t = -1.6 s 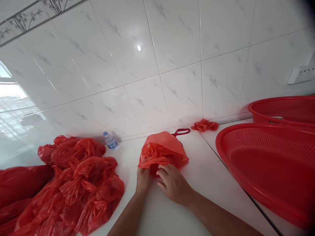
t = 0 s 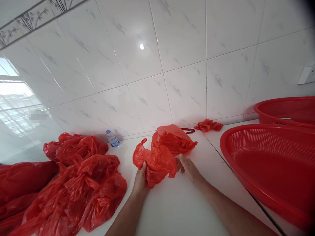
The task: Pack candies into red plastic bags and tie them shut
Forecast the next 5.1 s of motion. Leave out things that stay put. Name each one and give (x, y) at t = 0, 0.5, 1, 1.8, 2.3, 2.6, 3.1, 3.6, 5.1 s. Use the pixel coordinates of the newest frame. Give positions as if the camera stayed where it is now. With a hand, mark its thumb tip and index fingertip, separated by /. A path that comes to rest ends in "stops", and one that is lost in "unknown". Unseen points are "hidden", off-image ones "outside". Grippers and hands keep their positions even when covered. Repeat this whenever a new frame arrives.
red plastic bag: (156, 163) (181, 177) (166, 176) (164, 163) (176, 168) (165, 168) (174, 169) (169, 175) (179, 179)
left hand: (146, 161)/(150, 157) (177, 189)/(176, 171) (164, 174)/(165, 172) (137, 167)/(136, 165) (157, 174)/(162, 172) (139, 167)/(140, 166) (156, 178)/(162, 173) (142, 165)/(149, 167) (148, 176)/(156, 176)
right hand: (180, 155)/(176, 165) (174, 160)/(170, 168) (166, 179)/(168, 180) (188, 149)/(186, 149) (181, 154)/(182, 156) (181, 154)/(181, 156) (179, 156)/(180, 159) (186, 154)/(187, 153) (176, 179)/(181, 168)

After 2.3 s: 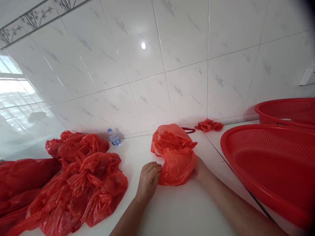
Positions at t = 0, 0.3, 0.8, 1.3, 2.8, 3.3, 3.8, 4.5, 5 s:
red plastic bag: (176, 167) (166, 166) (174, 168) (169, 173) (180, 177) (175, 170) (170, 181) (176, 189) (180, 191)
left hand: (157, 172)/(162, 170) (140, 165)/(141, 164) (157, 176)/(162, 171) (143, 163)/(150, 166) (149, 173)/(157, 173) (168, 194)/(175, 199) (158, 191)/(154, 184) (161, 191)/(165, 183) (167, 197)/(168, 205)
right hand: (182, 153)/(182, 155) (182, 152)/(181, 155) (179, 155)/(180, 157) (187, 153)/(187, 152) (176, 177)/(181, 166) (177, 184)/(176, 170) (184, 174)/(184, 170) (183, 172)/(186, 178) (189, 168)/(191, 172)

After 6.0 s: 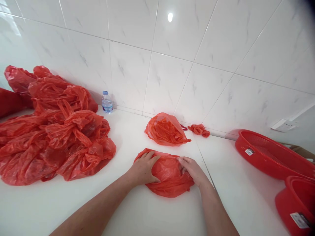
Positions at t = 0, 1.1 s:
left hand: (158, 183)/(160, 157) (160, 174)/(165, 170)
right hand: (179, 158)/(177, 162) (165, 170)/(164, 162)

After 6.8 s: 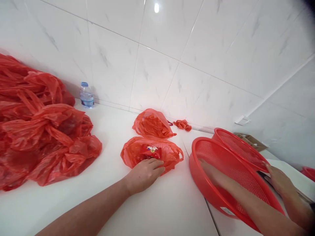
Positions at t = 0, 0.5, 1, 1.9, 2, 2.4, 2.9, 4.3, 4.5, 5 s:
red plastic bag: (152, 155) (153, 157) (153, 158) (153, 156) (153, 156) (155, 142) (163, 140) (148, 163) (153, 158) (149, 154)
red and white wrapped candy: hidden hidden (200, 141) (133, 152) (133, 152) hidden hidden hidden hidden hidden
left hand: (157, 171)/(165, 172) (130, 143)/(129, 135) (131, 140)/(125, 147) (131, 141)/(135, 138) (131, 142)/(135, 137) (146, 118)/(149, 116) (149, 102)/(152, 95) (137, 175)/(142, 149) (143, 155)/(145, 146) (143, 134)/(144, 132)

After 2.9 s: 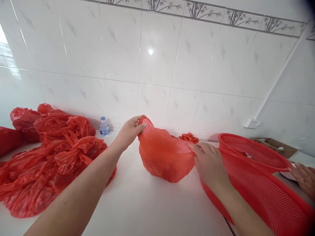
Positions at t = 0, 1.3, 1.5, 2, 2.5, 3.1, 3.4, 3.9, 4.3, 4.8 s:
red plastic bag: (165, 154) (156, 177) (159, 171) (157, 169) (158, 173) (157, 182) (157, 181) (157, 181) (157, 183) (159, 180)
left hand: (147, 125)/(149, 120) (146, 188)/(148, 164) (148, 168)/(150, 161) (148, 151)/(149, 149) (155, 152)/(155, 151) (156, 161)/(153, 150) (156, 162)/(159, 155) (154, 161)/(155, 162) stops
right hand: (200, 156)/(190, 149) (165, 172)/(167, 161) (173, 160)/(169, 160) (171, 147)/(170, 152) (163, 151)/(158, 150) (157, 157)/(158, 159) (160, 156)/(158, 158) (158, 160)/(163, 161) (160, 162)/(158, 160) (167, 153)/(166, 153)

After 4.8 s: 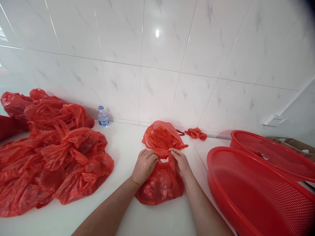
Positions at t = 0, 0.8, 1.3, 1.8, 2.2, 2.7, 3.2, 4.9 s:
red plastic bag: (160, 182) (164, 175) (130, 154) (109, 148) (89, 143) (89, 143) (89, 143) hidden
red plastic bag: hidden hidden hidden hidden hidden (162, 144) (157, 164) (164, 157)
left hand: (156, 159)/(158, 161) (156, 181)/(149, 152) (118, 155)/(123, 144) unknown
right hand: (172, 151)/(169, 151) (170, 162)/(169, 164) (163, 162)/(162, 166) (163, 161)/(161, 165) (169, 149)/(170, 142) (170, 151)/(170, 151) (171, 156)/(172, 156) (175, 154)/(174, 155)

